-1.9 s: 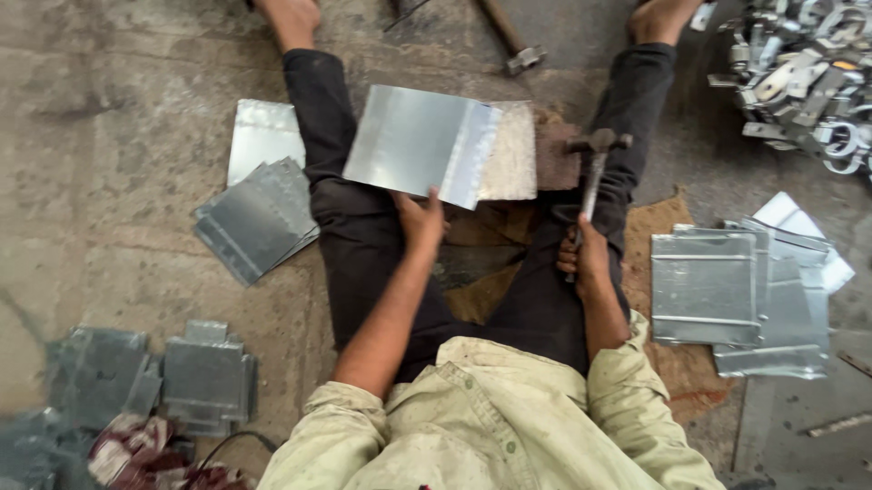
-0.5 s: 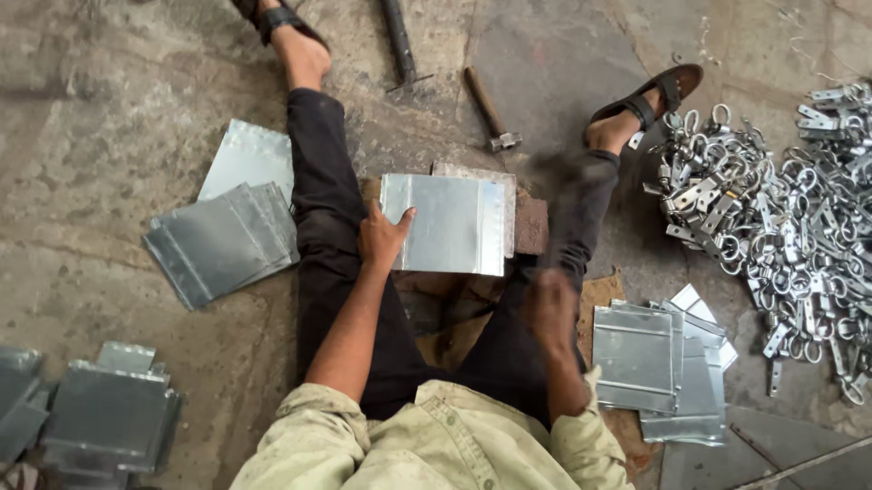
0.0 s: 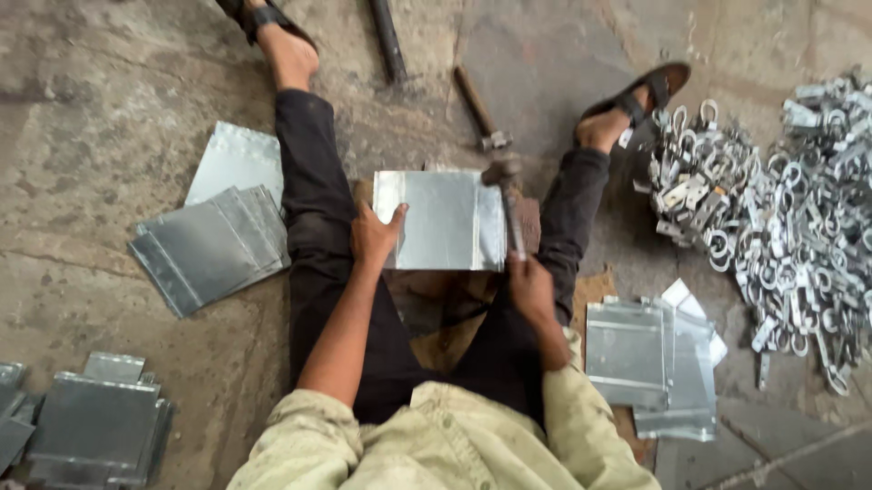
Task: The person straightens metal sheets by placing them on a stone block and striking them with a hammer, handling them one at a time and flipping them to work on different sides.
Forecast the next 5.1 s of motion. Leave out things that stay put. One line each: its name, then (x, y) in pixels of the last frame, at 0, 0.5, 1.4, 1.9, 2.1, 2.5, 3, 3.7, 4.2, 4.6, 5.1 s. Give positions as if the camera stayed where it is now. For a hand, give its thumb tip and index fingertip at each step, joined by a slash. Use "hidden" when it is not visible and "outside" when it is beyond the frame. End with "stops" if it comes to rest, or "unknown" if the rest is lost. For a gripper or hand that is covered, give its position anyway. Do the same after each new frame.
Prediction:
ball-peen hammer with metal handle: (511, 207) (545, 210) (570, 171) (512, 225) (721, 200) (500, 228) (584, 244) (519, 248) (721, 340) (622, 211) (533, 229)
left hand: (406, 209)/(367, 203) (403, 210)/(366, 209) (405, 211)/(365, 210) (406, 208)/(365, 204) (406, 206)/(367, 204) (404, 203)/(360, 187) stops
right hand: (524, 250)/(522, 255) (583, 250)/(590, 253) (567, 265)/(559, 266) (523, 275)/(518, 284) (627, 285)/(601, 280) (534, 277)/(539, 280) (542, 293)/(532, 285) (518, 287)/(513, 289) (593, 308)/(574, 294) (598, 304)/(573, 306) (533, 284)/(521, 293)

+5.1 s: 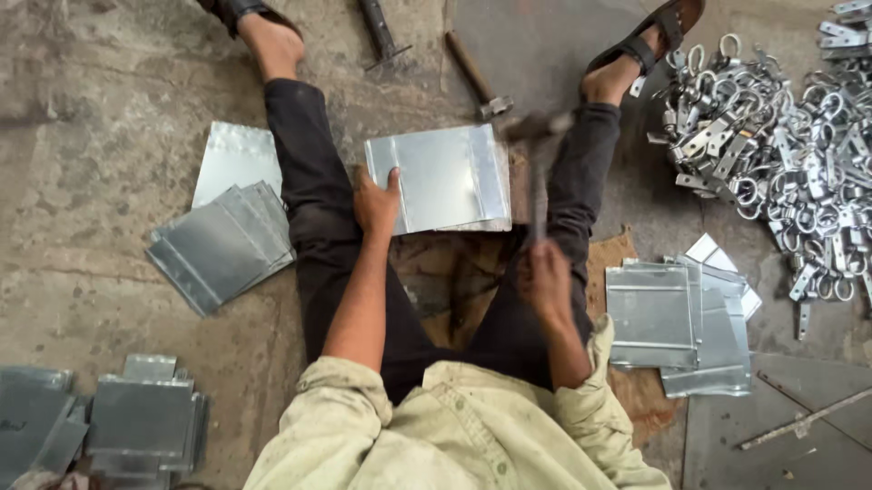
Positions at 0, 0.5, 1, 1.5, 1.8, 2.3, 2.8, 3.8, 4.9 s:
ball-peen hammer with metal handle: (538, 177) (521, 210) (729, 272) (745, 198) (492, 208) (559, 188) (545, 200) (497, 163) (548, 153)
galvanized metal sheet: (435, 178) (431, 166) (427, 165) (425, 149) (424, 149) (420, 148) (419, 149) (436, 174) (428, 179)
left hand: (396, 159)/(357, 154) (400, 171)/(365, 167) (398, 171)/(365, 168) (395, 159)/(360, 158) (392, 157)/(357, 158) (389, 157)/(354, 156) (387, 158)/(352, 159) (397, 181)/(358, 177) (392, 185)/(358, 181)
right hand: (543, 236)/(531, 247) (520, 257)/(521, 261) (588, 281)/(578, 261) (627, 279)/(599, 270) (518, 253)/(520, 255) (538, 251)/(533, 251) (532, 251)/(529, 258) (518, 205)/(518, 215) (538, 209)/(536, 220)

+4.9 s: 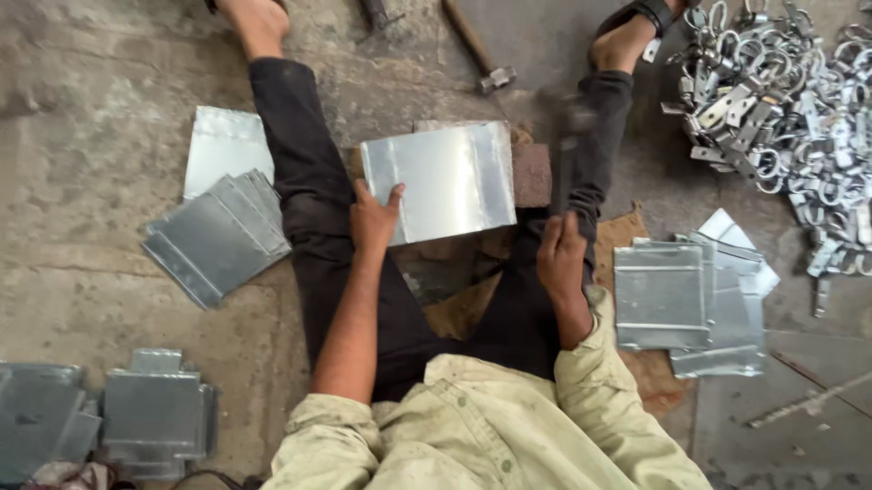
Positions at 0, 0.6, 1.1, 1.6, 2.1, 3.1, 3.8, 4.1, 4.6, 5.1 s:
ball-peen hammer with metal handle: (565, 157) (535, 209) (542, 217) (542, 212) (562, 201) (669, 225) stops
galvanized metal sheet: (439, 182) (426, 178) (202, 210) (210, 249) stops
galvanized metal sheet: (661, 297) (661, 297) (661, 297) (661, 297) (661, 297) (663, 275) (616, 268) (636, 265) (570, 291) (593, 228)
galvanized metal sheet: hidden hidden hidden hidden hidden (667, 280) (618, 272) (640, 267) (573, 292) (594, 229)
left hand: (402, 190)/(367, 186) (361, 191)/(355, 192) (144, 262)/(127, 268) (263, 277)/(252, 292) (248, 267)/(262, 273) (445, 254)/(445, 244) (443, 269)/(443, 258) (469, 271)/(465, 259) (446, 315)/(440, 296) (452, 285)/(447, 268)
right hand: (553, 217)/(551, 227) (544, 238)/(553, 248) (539, 237)/(548, 250) (536, 237)/(543, 246) (537, 250)/(551, 243) (686, 320)/(717, 340) (623, 305)/(647, 296) (626, 280)/(625, 284) (579, 282)/(584, 282) (585, 242)/(595, 236)

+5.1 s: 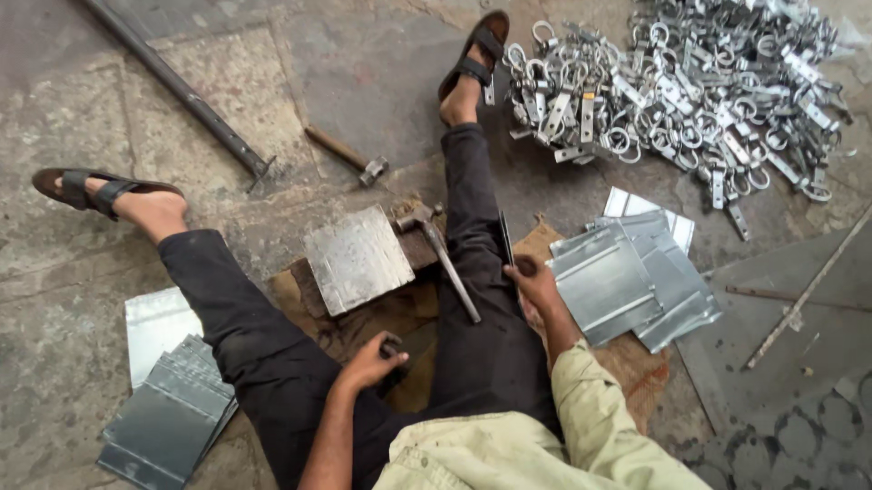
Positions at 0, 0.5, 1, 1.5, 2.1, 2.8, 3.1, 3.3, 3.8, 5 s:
galvanized metal sheet: (508, 252) (516, 259) (540, 256) (541, 253) (538, 255) (517, 232) (476, 253) (438, 287) (427, 289) (383, 386)
galvanized metal sheet: (510, 252) (517, 259) (541, 257) (542, 253) (539, 255) (518, 232) (475, 253) (437, 286) (423, 291) (389, 383)
left hand: (406, 357)/(398, 343) (403, 353)/(393, 340) (404, 348)/(393, 335) (403, 353)/(392, 336) (401, 351)/(390, 335) (414, 336)/(406, 320) (416, 280)/(428, 271) (398, 275)/(421, 259) (385, 301)/(377, 287) (341, 327)/(350, 316)
right hand: (506, 267)/(515, 257) (530, 271)/(532, 263) (554, 252)/(556, 243) (540, 266)/(563, 235) (559, 251)/(558, 234) (518, 236)/(525, 236) (504, 301)/(502, 290) (463, 339)/(455, 331) (441, 318)/(434, 314) (397, 336)/(385, 298)

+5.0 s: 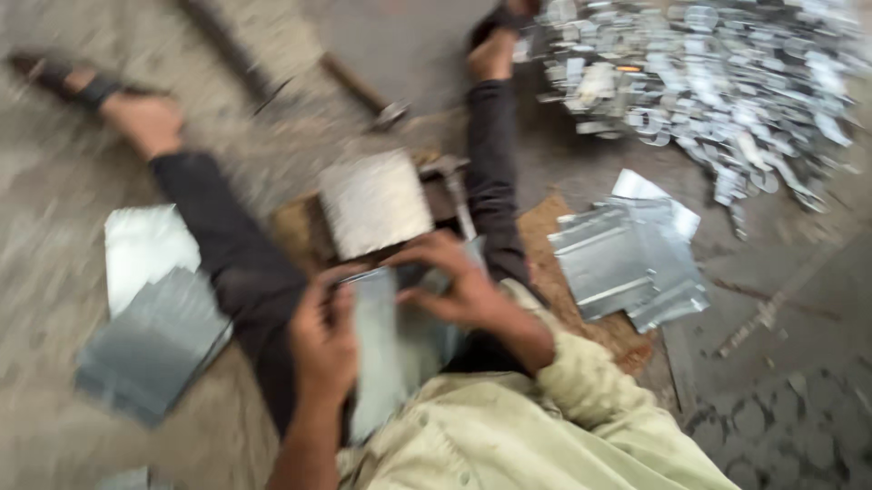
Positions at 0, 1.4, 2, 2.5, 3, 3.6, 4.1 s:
ball-peen hammer with metal handle: (459, 201) (459, 201) (459, 201) (459, 201) (459, 201) (459, 201) (440, 209)
galvanized metal sheet: (388, 347) (436, 390) (377, 384) (341, 332) (371, 302) (371, 269) (335, 230)
galvanized metal sheet: (402, 343) (442, 388) (479, 341) (614, 229) (603, 202) (581, 214) (581, 214)
left hand: (347, 285)/(355, 275) (401, 326)/(390, 312) (304, 328)/(310, 334) (241, 308)/(251, 313) (258, 255)/(280, 260) (276, 241)/(293, 232) (271, 233)/(268, 232)
right hand: (402, 301)/(394, 261) (411, 342)/(396, 305) (505, 258)/(491, 261) (700, 187)/(679, 209) (590, 212)/(612, 205) (440, 249)/(433, 242) (446, 234)/(454, 221)

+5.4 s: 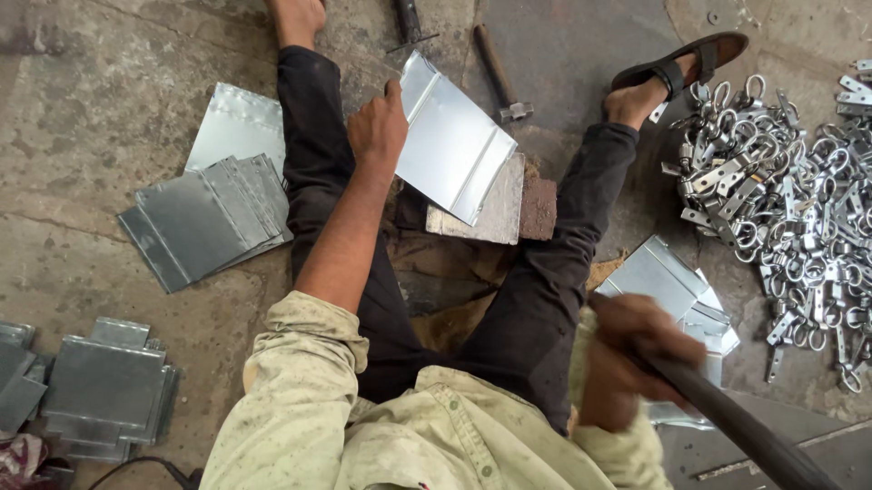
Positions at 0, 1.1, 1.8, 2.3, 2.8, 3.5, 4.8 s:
ball-peen hammer with metal handle: (749, 429) (750, 247) (742, 209) (565, 230) (830, 370) (720, 254) (665, 179)
galvanized metal sheet: (447, 139) (442, 151) (457, 163) (453, 164) (450, 169) stops
left hand: (391, 102)/(388, 85) (383, 116)/(381, 99) (395, 128)/(391, 109) (392, 140)/(387, 118) (390, 141)/(385, 122) (388, 149)/(382, 131) (423, 174)/(399, 142)
right hand: (657, 375)/(628, 323) (646, 301)/(635, 283) (647, 288)/(613, 288) (538, 266)/(536, 274) (694, 343)/(667, 295) (630, 269)/(611, 245) (604, 248)/(582, 253)

